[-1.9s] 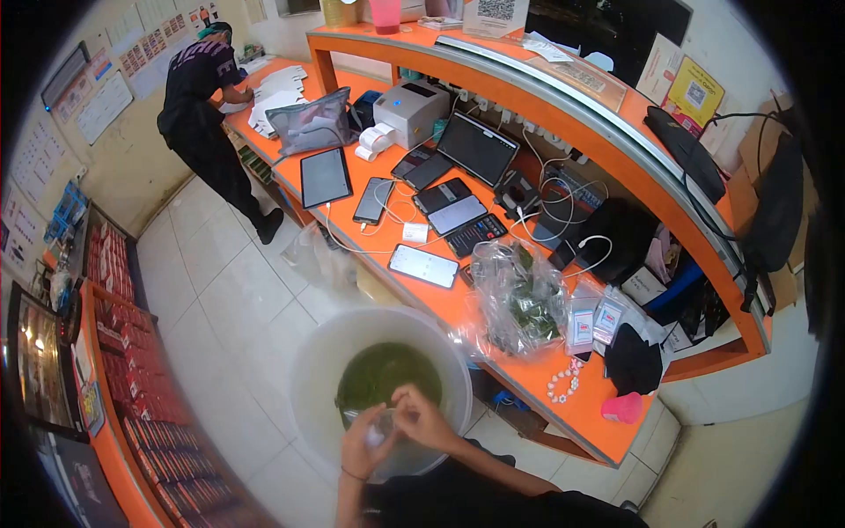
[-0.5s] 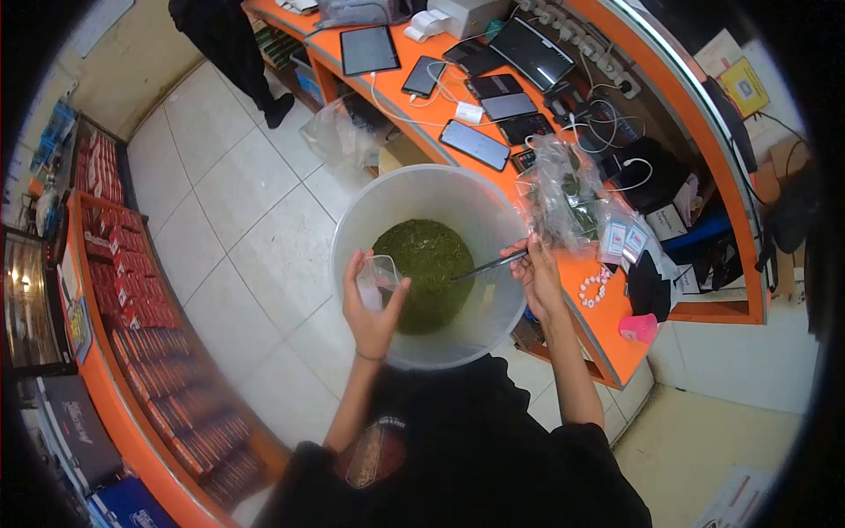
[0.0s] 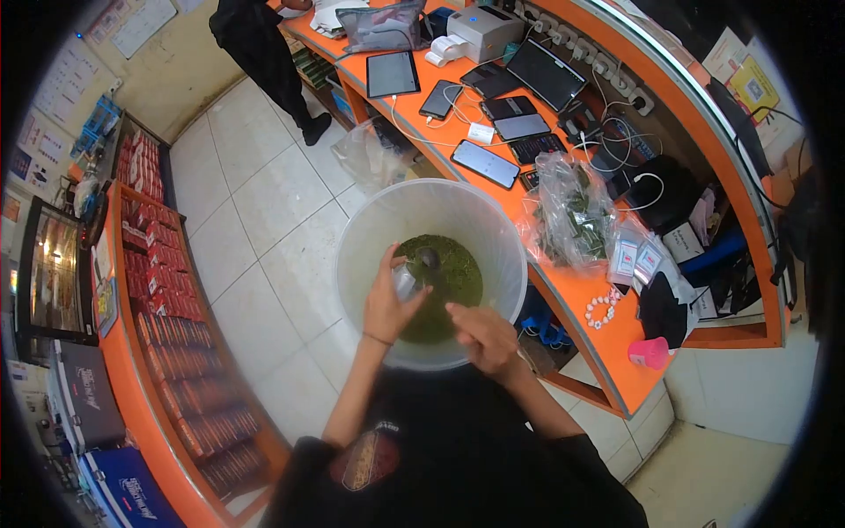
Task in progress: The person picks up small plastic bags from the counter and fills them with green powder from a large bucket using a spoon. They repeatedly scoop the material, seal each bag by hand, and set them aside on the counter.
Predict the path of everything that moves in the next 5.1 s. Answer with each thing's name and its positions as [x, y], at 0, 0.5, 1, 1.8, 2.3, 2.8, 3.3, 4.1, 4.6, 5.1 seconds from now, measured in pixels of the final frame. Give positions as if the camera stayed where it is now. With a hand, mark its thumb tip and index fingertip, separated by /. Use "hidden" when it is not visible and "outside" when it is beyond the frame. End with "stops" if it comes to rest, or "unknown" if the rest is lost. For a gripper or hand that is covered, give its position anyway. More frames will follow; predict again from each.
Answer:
long metal spoon: [438, 282] [431, 307] [427, 305] [422, 303] [487, 256] [498, 255] hidden hidden [463, 266] [463, 266]
small clear zip bag: [408, 279] [403, 293] [403, 296] [366, 271] [389, 264] [413, 266] [435, 285] [446, 289] [454, 294] [450, 307]
bundle of empty plastic bags: [401, 284] [393, 297] [356, 282] [341, 284] [378, 276] [401, 275] [420, 291] [404, 288] [426, 296] [424, 304]
left hand: [428, 287]/[395, 242] [420, 299]/[375, 255] [363, 286]/[350, 230] [368, 269]/[330, 242] [408, 269]/[378, 243] [429, 271]/[401, 240] [439, 291]/[432, 263] [430, 271]/[431, 273] [446, 281]/[445, 280] [449, 295]/[445, 293]
right hand: [459, 328]/[460, 316] [452, 362]/[452, 346] [423, 307]/[430, 308] [455, 254]/[445, 268] [559, 255]/[537, 259] [512, 307]/[517, 300] [448, 289]/[443, 278] [465, 281]/[465, 280] [463, 286]/[464, 284] [463, 301]/[466, 293]

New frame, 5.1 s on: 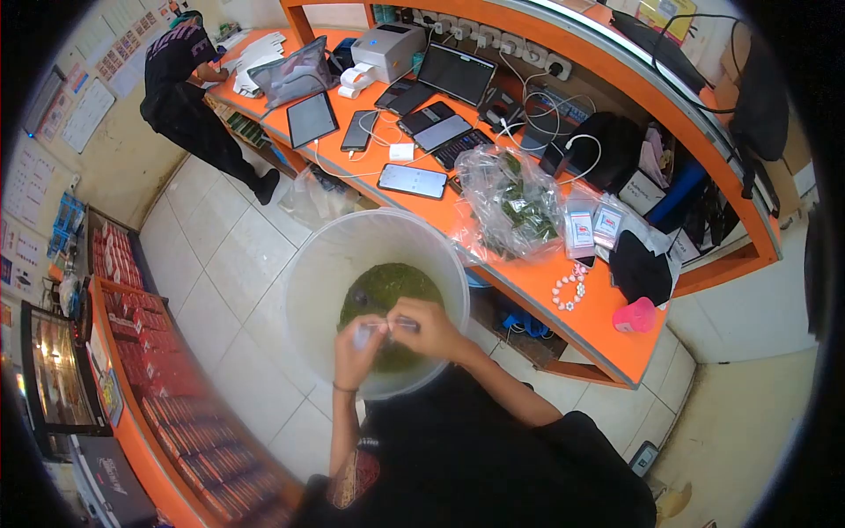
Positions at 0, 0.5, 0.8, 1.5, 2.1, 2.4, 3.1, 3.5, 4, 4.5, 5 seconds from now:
long metal spoon: [362, 304] hidden hidden hidden hidden hidden hidden hidden [342, 326] [341, 337] [356, 312]
small clear zip bag: [385, 334] [373, 251] [458, 231] hidden hidden hidden hidden hidden hidden hidden hidden
small clear zip bag: hidden hidden hidden [391, 311] [372, 294] [385, 299] [374, 296] [382, 322] [306, 327] [300, 322] [297, 324]
bundle of empty plastic bags: [362, 337] [341, 269] [443, 240] [365, 310] [362, 322] [366, 324] [364, 331] [372, 340] [301, 343] [294, 340] [291, 344]
left hand: [383, 323]/[381, 321] [363, 242]/[364, 232] [464, 237]/[460, 198] [382, 309]/[379, 280] [381, 309]/[376, 302] [384, 312]/[386, 313] [379, 317]/[373, 321] [395, 334]/[379, 300] [323, 323]/[288, 306] [314, 320]/[277, 302] [310, 321]/[278, 307]
right hand: [392, 326]/[394, 317] [399, 323]/[404, 321] [407, 316]/[410, 312] [396, 305]/[393, 300] [393, 308]/[397, 309] [392, 314]/[394, 320] [388, 318]/[395, 302] [394, 311]/[395, 287] [333, 299]/[339, 304] [340, 332]/[348, 333] [377, 260]/[376, 275]

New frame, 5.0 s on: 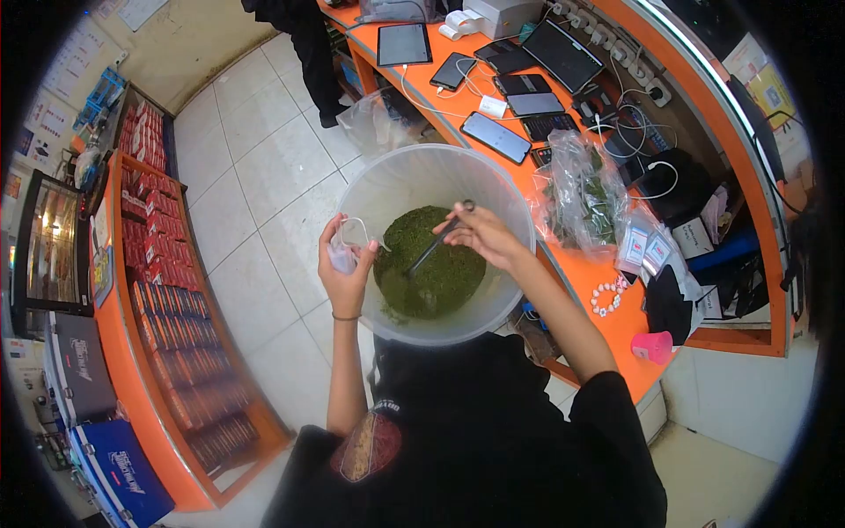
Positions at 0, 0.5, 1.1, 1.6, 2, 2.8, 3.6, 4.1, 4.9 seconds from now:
long metal spoon: [434, 244] [482, 229] hidden hidden hidden hidden hidden hidden hidden
small clear zip bag: [357, 238] [427, 239] [427, 242] [437, 258] [441, 254] [440, 258] [440, 273] [409, 227] hidden
bundle of empty plastic bags: [342, 257] [414, 249] [410, 249] [419, 262] [415, 255] [396, 251] [414, 262] [369, 232] [446, 229]
left hand: [374, 239]/[341, 213] [442, 247]/[415, 217] [441, 247]/[414, 223] [447, 262]/[435, 241] [443, 256]/[434, 246] [420, 235]/[420, 235] [440, 253]/[438, 251] [385, 213]/[385, 215] [474, 225]/[469, 203]
right hand: [461, 199]/[452, 214] [519, 242]/[515, 235] [474, 288]/[480, 274] [453, 241]/[450, 239] [457, 255]/[458, 243] [461, 245]/[462, 245] [449, 256]/[454, 256] [459, 268]/[465, 270] [467, 251]/[472, 241]

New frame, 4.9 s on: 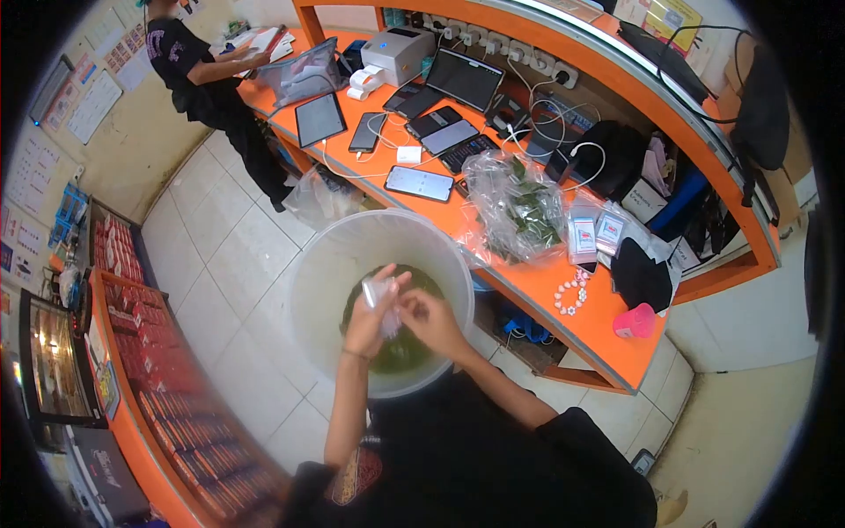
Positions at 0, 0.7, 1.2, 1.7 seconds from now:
small clear zip bag: [392, 317] [384, 293] [387, 303] [389, 312]
bundle of empty plastic bags: [375, 292] [372, 314] [380, 324] [378, 326]
left hand: [395, 281]/[391, 261] [389, 298]/[388, 296] [397, 313]/[392, 313] [383, 320]/[374, 322]
right hand: [400, 305]/[402, 295] [406, 296]/[405, 297] [399, 308]/[403, 308] [398, 318]/[409, 318]

